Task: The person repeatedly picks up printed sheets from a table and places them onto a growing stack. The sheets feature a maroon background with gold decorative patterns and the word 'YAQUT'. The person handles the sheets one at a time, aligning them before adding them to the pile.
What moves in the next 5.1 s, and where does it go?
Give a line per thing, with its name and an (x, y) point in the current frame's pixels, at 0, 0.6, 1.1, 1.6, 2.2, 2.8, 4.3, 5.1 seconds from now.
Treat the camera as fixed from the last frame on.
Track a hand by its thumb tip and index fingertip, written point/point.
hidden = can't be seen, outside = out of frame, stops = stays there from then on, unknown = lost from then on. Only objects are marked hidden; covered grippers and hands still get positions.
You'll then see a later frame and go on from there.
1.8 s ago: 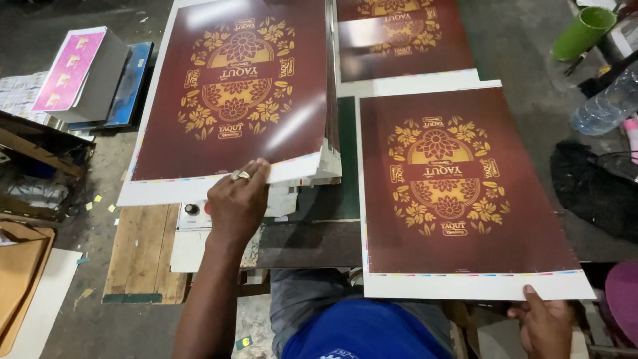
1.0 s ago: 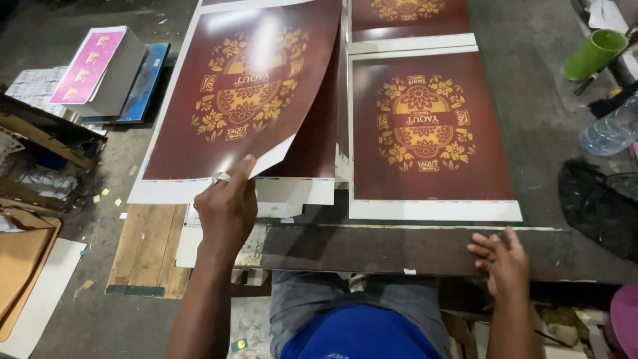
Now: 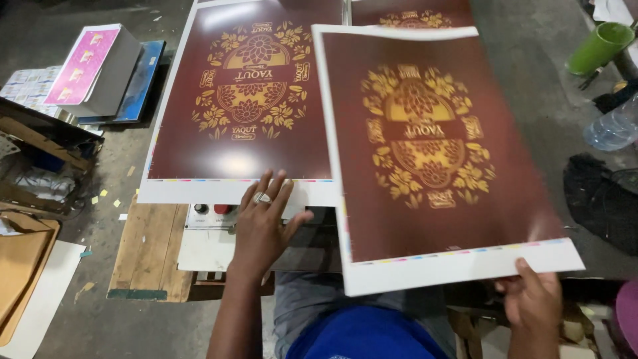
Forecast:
maroon YAQUT sheet: (424, 132) (440, 170) (427, 122) (402, 14) (402, 14) (402, 14) (402, 14) hidden
maroon YAQUT sheet: (254, 77) (254, 80) (252, 81) (299, 98) (397, 120) (442, 169) outside outside
maroon YAQUT sheet: hidden hidden hidden (183, 99) (183, 99) (247, 76) (351, 127) (428, 161)
left hand: (308, 212)/(289, 182) (284, 203)/(285, 183) (267, 184)/(269, 167) (376, 224)/(375, 204) (333, 222)/(325, 201) (281, 190)/(283, 177) (347, 239)/(340, 205) (287, 171)/(282, 154)
right hand: (519, 259)/(525, 249) (519, 285)/(523, 278) (502, 218)/(509, 213) (413, 246)/(408, 230) (499, 247)/(499, 237) (536, 287)/(535, 281) (470, 243)/(468, 233) (523, 266)/(527, 256)

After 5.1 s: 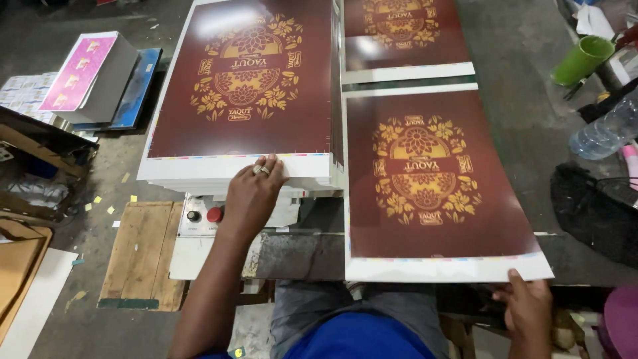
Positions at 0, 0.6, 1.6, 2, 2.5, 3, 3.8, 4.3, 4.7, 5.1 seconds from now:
maroon YAQUT sheet: (422, 167) (406, 1) (406, 1) (406, 1) (406, 1) (406, 1) hidden hidden hidden hidden
maroon YAQUT sheet: (249, 64) (264, 61) (476, 113) (503, 137) (442, 144) (372, 63) stops
maroon YAQUT sheet: hidden hidden (295, 53) (295, 53) (252, 74) (246, 126) (392, 165) (412, 172) (408, 133) (397, 36)
maroon YAQUT sheet: hidden hidden hidden hidden hidden (237, 71) (237, 71) (237, 71) (243, 70) (278, 99)
left hand: (283, 175)/(278, 158) (277, 153)/(275, 152) (333, 172)/(329, 153) (315, 177)/(286, 143) (295, 177)/(290, 160) (313, 210)/(313, 196) (288, 197)/(253, 157) (272, 179)/(251, 151) (263, 173)/(256, 160) (336, 202)/(331, 186)
right hand: (515, 271)/(519, 261) (493, 214)/(507, 209) (512, 232)/(510, 224) (552, 252)/(554, 241) (491, 214)/(493, 206) (442, 217)/(440, 206) (500, 266)/(503, 258) (502, 260)/(506, 253) (490, 209)/(489, 206) (412, 233)/(406, 219)

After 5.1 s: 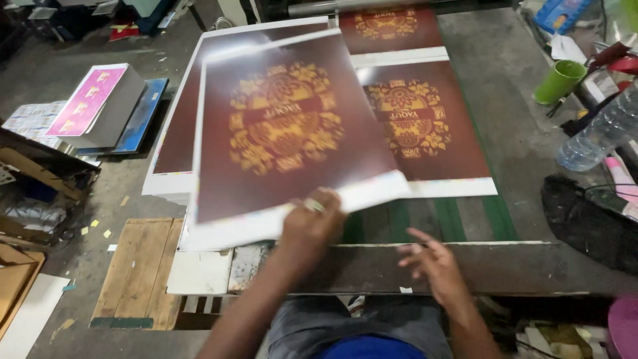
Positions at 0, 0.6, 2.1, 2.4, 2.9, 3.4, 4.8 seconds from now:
maroon YAQUT sheet: (285, 113) (381, 151) (424, 113) (424, 113) (424, 113) (424, 113) hidden
maroon YAQUT sheet: (179, 120) (179, 120) (299, 133) (338, 142) (424, 183) (421, 189) (385, 69)
maroon YAQUT sheet: hidden hidden (191, 127) (191, 127) (252, 112) (251, 118) (399, 174)
left hand: (340, 212)/(335, 197) (289, 192)/(284, 178) (365, 247)/(361, 225) (364, 268)/(355, 240) (292, 238)/(277, 193) (277, 217)/(276, 203) (286, 205)/(276, 180)
right hand: (416, 245)/(409, 232) (488, 263)/(488, 252) (396, 262)/(389, 238) (437, 251)/(434, 243) (522, 295)/(526, 283) (491, 289)/(492, 282) (513, 286)/(512, 277)

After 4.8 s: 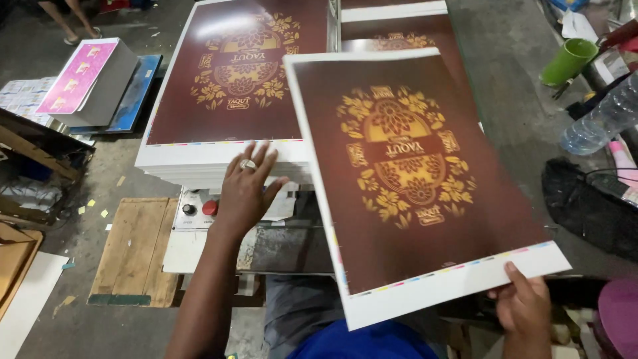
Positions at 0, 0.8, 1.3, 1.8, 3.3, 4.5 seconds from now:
maroon YAQUT sheet: (403, 150) (419, 161) (411, 117) (411, 117) (411, 117) hidden
maroon YAQUT sheet: (246, 58) (248, 58) (256, 69) (327, 105) (416, 131) (422, 16)
maroon YAQUT sheet: hidden hidden hidden (218, 66) (251, 63) (428, 158)
left hand: (287, 181)/(276, 155) (270, 160)/(262, 149) (271, 165)/(270, 159) (394, 256)/(390, 236) (273, 158)/(271, 149) (285, 171)/(261, 139)
right hand: (510, 265)/(510, 257) (493, 259)/(495, 252) (470, 242)/(474, 230) (403, 237)/(395, 229) (480, 216)/(479, 212) (520, 279)/(521, 268)

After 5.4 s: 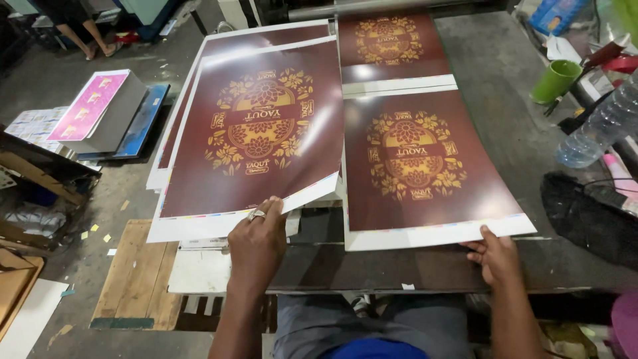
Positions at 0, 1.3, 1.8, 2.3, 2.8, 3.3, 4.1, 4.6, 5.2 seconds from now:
maroon YAQUT sheet: (413, 153) (394, 69) (394, 69) hidden hidden hidden hidden hidden hidden
maroon YAQUT sheet: (261, 116) (427, 187) (419, 182) (394, 71) (394, 71) (394, 71) (394, 71) (394, 71) hidden
maroon YAQUT sheet: hidden (249, 89) (265, 115) (273, 134) (333, 149) (421, 172) (419, 171) (402, 76) (402, 76)
maroon YAQUT sheet: hidden hidden hidden (185, 111) (185, 111) (185, 111) (270, 114) (292, 134) (398, 168)
left hand: (279, 214)/(277, 200) (288, 197)/(266, 166) (282, 207)/(278, 200) (308, 238)/(308, 224) (377, 275)/(368, 238) (289, 182)/(265, 153) (288, 211)/(283, 198) (340, 244)/(333, 230) (300, 198)/(288, 178)
right hand: (485, 229)/(481, 226) (522, 301)/(521, 289) (497, 282)/(496, 274) (467, 263)/(469, 250) (444, 256)/(437, 244) (528, 294)/(527, 283) (505, 268)/(505, 263) (445, 266)/(440, 252) (499, 281)/(501, 271)

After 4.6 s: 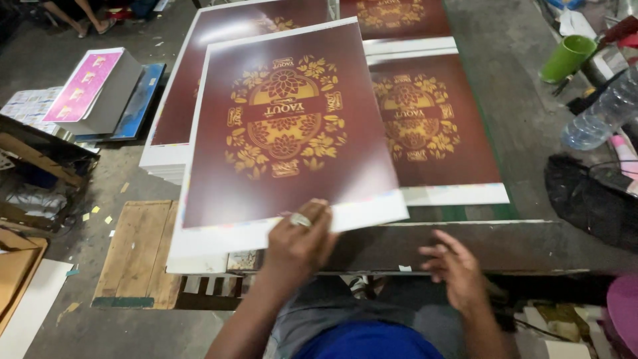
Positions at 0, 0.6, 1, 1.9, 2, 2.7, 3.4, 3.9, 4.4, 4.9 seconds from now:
maroon YAQUT sheet: (283, 111) (393, 145) (432, 175) (407, 133) (384, 26) (384, 26) (384, 26) (384, 26) hidden hidden
maroon YAQUT sheet: (184, 85) (184, 85) (184, 85) (257, 88) (263, 98) (351, 136) (433, 176) (410, 141) (414, 110) (414, 110)
maroon YAQUT sheet: hidden hidden hidden hidden (169, 86) (169, 86) (247, 69) (250, 91) (296, 120) (379, 139)
left hand: (335, 226)/(328, 212) (296, 181)/(282, 160) (284, 174)/(262, 144) (282, 189)/(280, 181) (298, 208)/(294, 198) (314, 205)/(302, 192) (259, 159)/(258, 152) (280, 191)/(276, 178) (380, 245)/(371, 226) (308, 194)/(294, 174)
right hand: (441, 248)/(436, 235) (495, 261)/(496, 252) (520, 283)/(524, 276) (485, 226)/(487, 221) (478, 240)/(487, 230) (463, 248)/(460, 244) (522, 287)/(523, 282) (483, 225)/(482, 221) (411, 257)/(404, 240) (490, 257)/(488, 248)

